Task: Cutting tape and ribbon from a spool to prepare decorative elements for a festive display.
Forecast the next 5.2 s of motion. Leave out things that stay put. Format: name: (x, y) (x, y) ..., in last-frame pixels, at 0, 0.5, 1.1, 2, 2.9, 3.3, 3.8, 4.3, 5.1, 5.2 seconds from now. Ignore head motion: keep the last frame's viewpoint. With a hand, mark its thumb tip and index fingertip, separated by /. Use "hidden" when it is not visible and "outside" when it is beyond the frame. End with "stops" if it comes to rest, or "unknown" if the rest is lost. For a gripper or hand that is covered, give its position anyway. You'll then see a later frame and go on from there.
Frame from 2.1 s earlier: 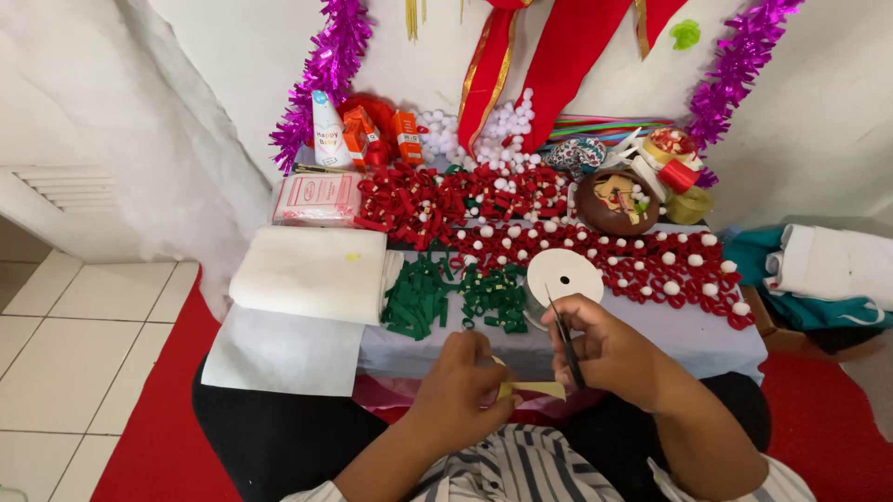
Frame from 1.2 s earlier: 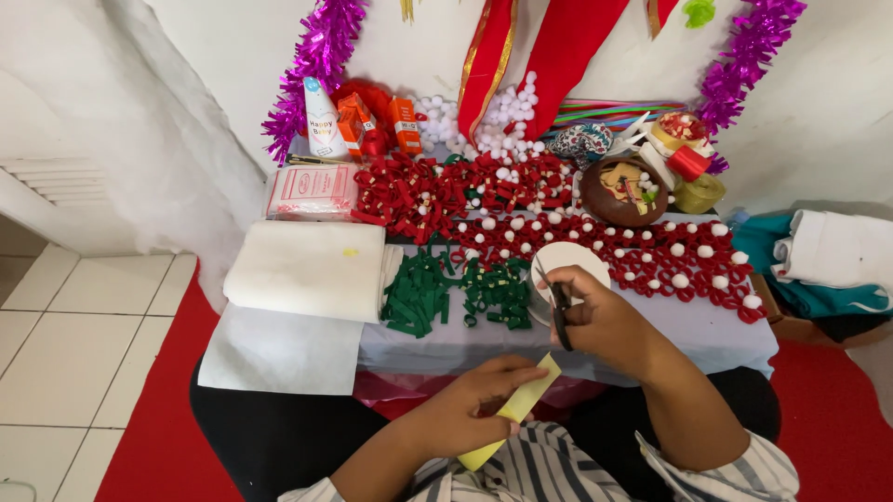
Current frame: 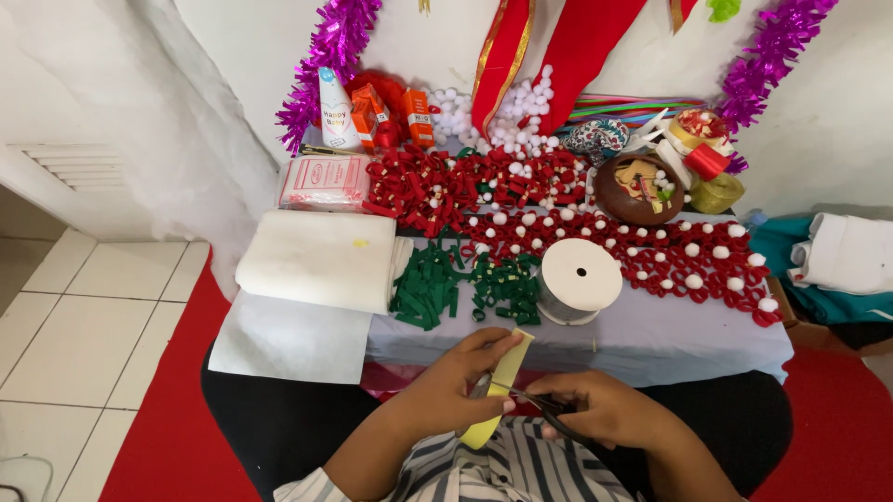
black-handled scissors: (537, 403) (542, 400) (610, 365) (608, 318) (631, 306) (628, 302) (620, 327) (616, 342) (609, 352) (607, 351)
yellow tape roll: (480, 417) (467, 393) (333, 255) (341, 255) stops
strip of yellow tape: hidden (501, 323) (396, 200) (570, 320) (568, 320) (568, 322) (550, 307) (554, 318) (557, 335) (556, 334)
left hand: (508, 407)/(525, 342) (497, 388)/(501, 351) (392, 240)/(391, 196) (553, 323)/(566, 337) (554, 335)/(565, 315) (549, 338)/(574, 303) (533, 327)/(558, 289) (535, 336)/(565, 301) (537, 348)/(572, 318) (539, 349)/(573, 317)
right hand: (551, 434)/(525, 402) (559, 422)/(534, 397) (593, 379)/(593, 339) (585, 317)/(612, 286) (589, 306)/(641, 275) (591, 305)/(640, 272) (606, 353)/(606, 319) (611, 371)/(605, 345) (604, 372)/(592, 354) (604, 372)/(590, 352)

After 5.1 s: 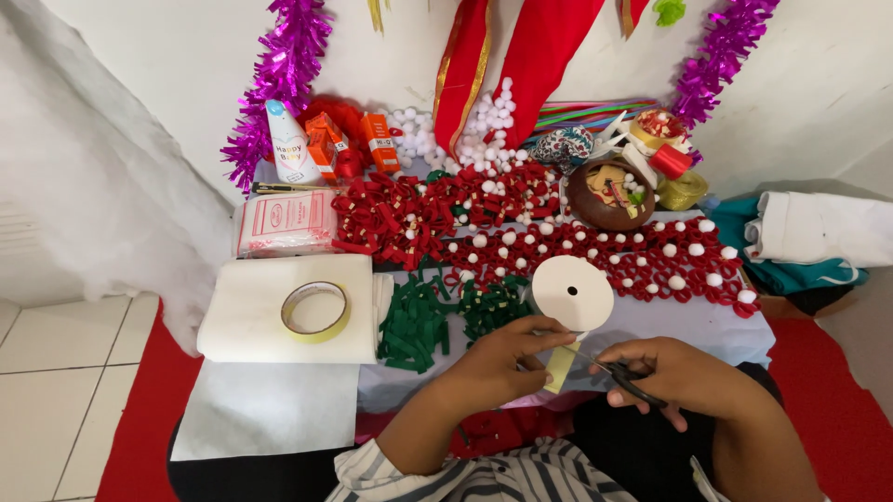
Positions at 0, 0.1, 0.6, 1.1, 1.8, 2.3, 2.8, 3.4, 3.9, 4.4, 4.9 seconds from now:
black-handled scissors: (611, 372) (609, 371) (610, 369) (613, 371) (615, 389) (618, 361) (610, 359) (605, 336) (643, 336) (593, 382) (590, 381)
white spool of silver ribbon: (571, 296) (571, 296) (571, 296) (571, 296) (571, 296) (571, 296) (571, 296) (572, 316) (577, 305) stops
strip of yellow tape: (560, 365) (559, 365) (560, 358) (552, 363) (529, 348) (528, 348) (526, 344) (530, 337) (524, 337) (539, 359) (543, 368)
small yellow tape piece: hidden hidden hidden (577, 338) (588, 358) (595, 318) (593, 315) (581, 344) (606, 325) stops
left hand: (541, 382)/(572, 345) (543, 383)/(574, 345) (542, 367)/(562, 345) (533, 370)/(558, 350) (515, 354)/(533, 334) (513, 350)/(532, 334) (511, 351)/(529, 330) (515, 349)/(532, 321) (511, 350)/(528, 319) (522, 370)/(548, 342) (525, 380)/(552, 346)
right hand: (611, 395)/(593, 375) (611, 395)/(590, 372) (607, 390)/(590, 367) (613, 394)/(597, 372) (615, 424)/(596, 348) (602, 372)/(602, 316) (593, 379)/(612, 299) (590, 365)/(589, 315) (620, 350)/(616, 312) (591, 412)/(577, 383) (590, 411)/(581, 385)

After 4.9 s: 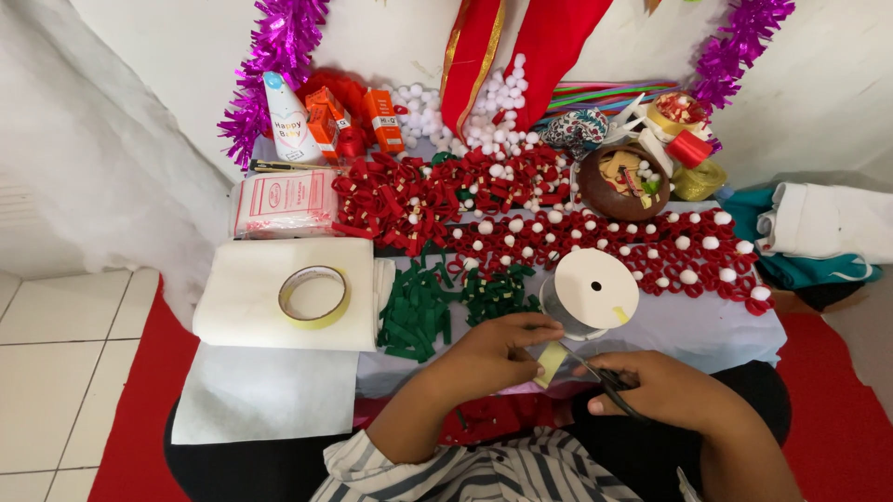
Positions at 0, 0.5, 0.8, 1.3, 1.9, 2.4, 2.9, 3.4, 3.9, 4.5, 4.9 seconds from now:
black-handled scissors: (597, 376) (595, 375) (592, 374) (587, 374) (585, 379) (582, 378) (581, 378) (581, 376) (626, 382) (597, 376) (584, 380)
strip of yellow tape: (550, 363) (552, 361) (548, 359) (537, 353) (541, 358) (542, 359) (541, 358) (541, 357) (541, 361) (556, 386) (557, 380)
left hand: (530, 374)/(561, 340) (535, 366)/(558, 315) (539, 353)/(550, 306) (535, 343)/(540, 303) (539, 350)/(543, 305) (540, 350)/(543, 306) (538, 349)/(543, 307) (538, 349)/(543, 307) (541, 351)/(548, 312) (567, 368)/(575, 351) (561, 356)/(548, 382)
right hand: (596, 408)/(587, 379) (593, 407)/(587, 379) (591, 411)/(581, 373) (585, 412)/(578, 376) (576, 407)/(572, 389) (573, 403)/(568, 386) (575, 405)/(569, 388) (575, 407)/(574, 389) (601, 411)/(641, 323) (585, 406)/(612, 317) (581, 413)/(578, 337)

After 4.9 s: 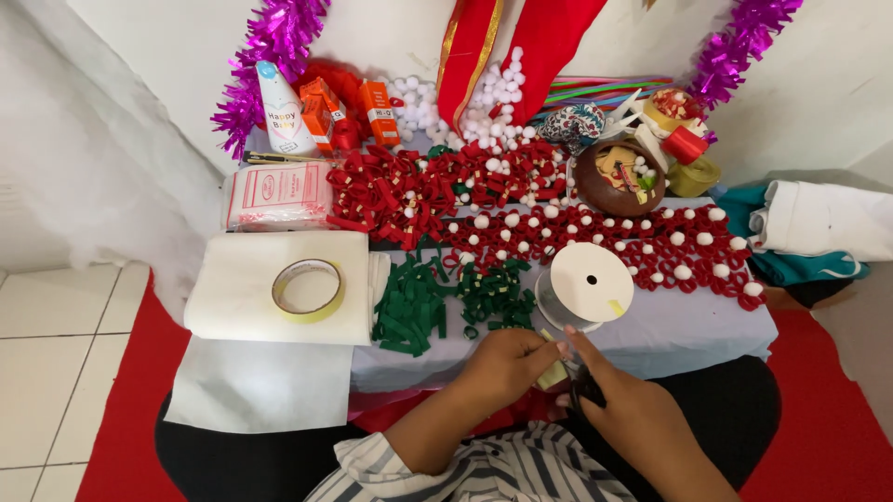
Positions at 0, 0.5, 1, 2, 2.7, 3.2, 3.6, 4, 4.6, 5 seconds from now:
black-handled scissors: (579, 374) (578, 366) (574, 372) (610, 366) (624, 360) (622, 363) (616, 365) (612, 367) (618, 359) (609, 371)
left hand: (557, 349)/(543, 375) (552, 340)/(540, 372) (563, 354)/(558, 370) (550, 350)/(562, 346) stops
right hand: (575, 406)/(573, 331) (585, 388)/(586, 326) (579, 396)/(581, 330) (604, 380)/(603, 317) (619, 365)/(608, 321) (626, 367)/(607, 328) (612, 377)/(603, 316) (605, 376)/(593, 322) (613, 361)/(594, 325) (606, 370)/(591, 321)

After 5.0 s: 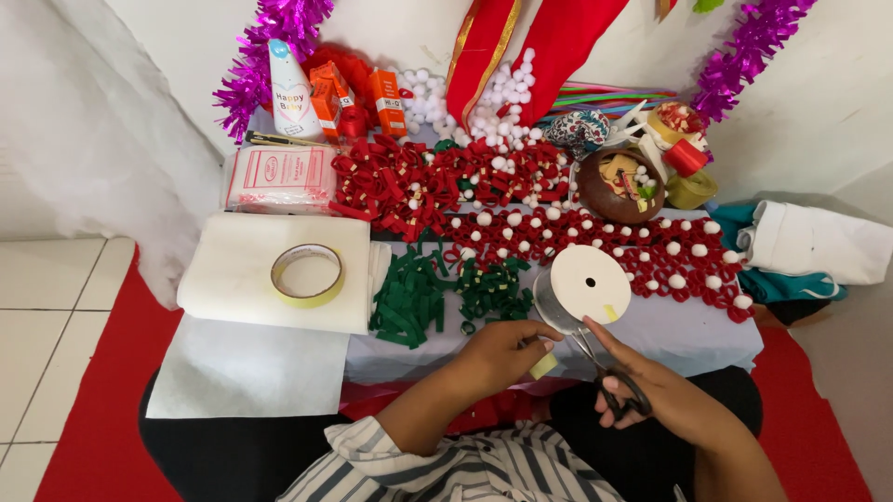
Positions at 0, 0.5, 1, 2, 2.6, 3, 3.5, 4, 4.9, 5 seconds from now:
black-handled scissors: (604, 374) (605, 380) (579, 367) (583, 387) (614, 355) (619, 340) (613, 344) (596, 321) (585, 321) (585, 319)
strip of yellow tape: (543, 364) (541, 361) (544, 354) (547, 357) hidden hidden hidden hidden (511, 277) (510, 279)
left hand: (544, 348)/(559, 343) (543, 346)/(556, 340) (542, 336)/(555, 329) (543, 344)/(553, 340) (537, 328)/(555, 295) (561, 333)/(538, 280) (557, 308)/(530, 263) (555, 315)/(532, 268) stops
right hand: (602, 373)/(589, 324) (606, 394)/(595, 325) (574, 402)/(585, 321) (619, 396)/(560, 339) (619, 372)/(617, 324) (596, 364)/(624, 312) (599, 364)/(629, 310) (583, 348)/(620, 282) (576, 349)/(610, 281) (575, 349)/(609, 280)

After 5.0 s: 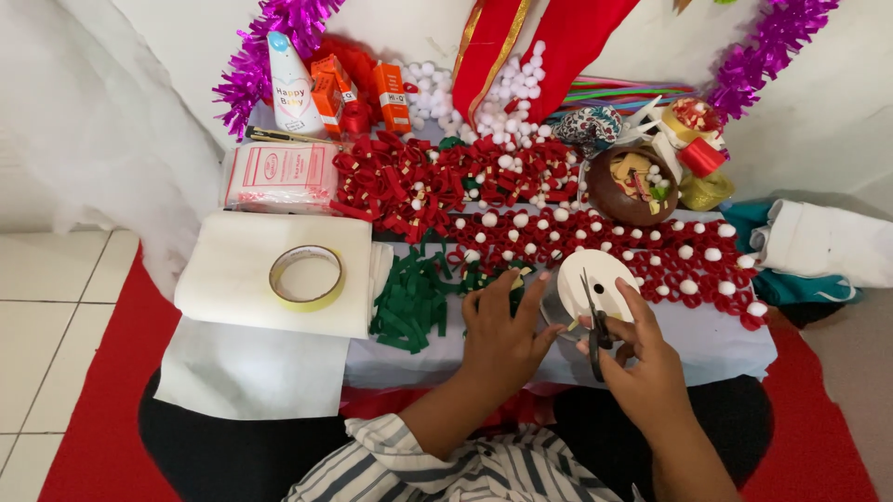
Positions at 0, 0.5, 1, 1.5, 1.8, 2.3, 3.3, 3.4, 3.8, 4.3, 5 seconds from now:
black-handled scissors: (594, 322) (595, 319) (602, 351) (606, 372) (603, 378) (600, 377) (619, 383) (619, 382) (619, 382) (621, 378) (595, 386)
strip of yellow tape: (518, 280) (505, 274) (513, 285) (558, 348) (560, 353) (561, 355) (557, 354) (556, 353) (554, 353) (552, 353) (559, 356)
left hand: (565, 323)/(543, 274) (498, 293)/(487, 251) (510, 302)/(503, 255) (544, 365)/(568, 311) (547, 368)/(571, 312) (545, 370)/(572, 315) (543, 372)/(569, 317) (545, 370)/(568, 315) (543, 370)/(566, 315) (540, 368)/(565, 313) (547, 369)/(573, 316)
right hand: (584, 352)/(620, 282) (591, 347)/(607, 287) (586, 380)/(594, 324) (615, 413)/(605, 365) (611, 414)/(597, 368) (606, 413)/(595, 368) (612, 407)/(619, 332) (610, 403)/(615, 330) (609, 397)/(606, 329) (618, 390)/(606, 332) (598, 414)/(589, 372)

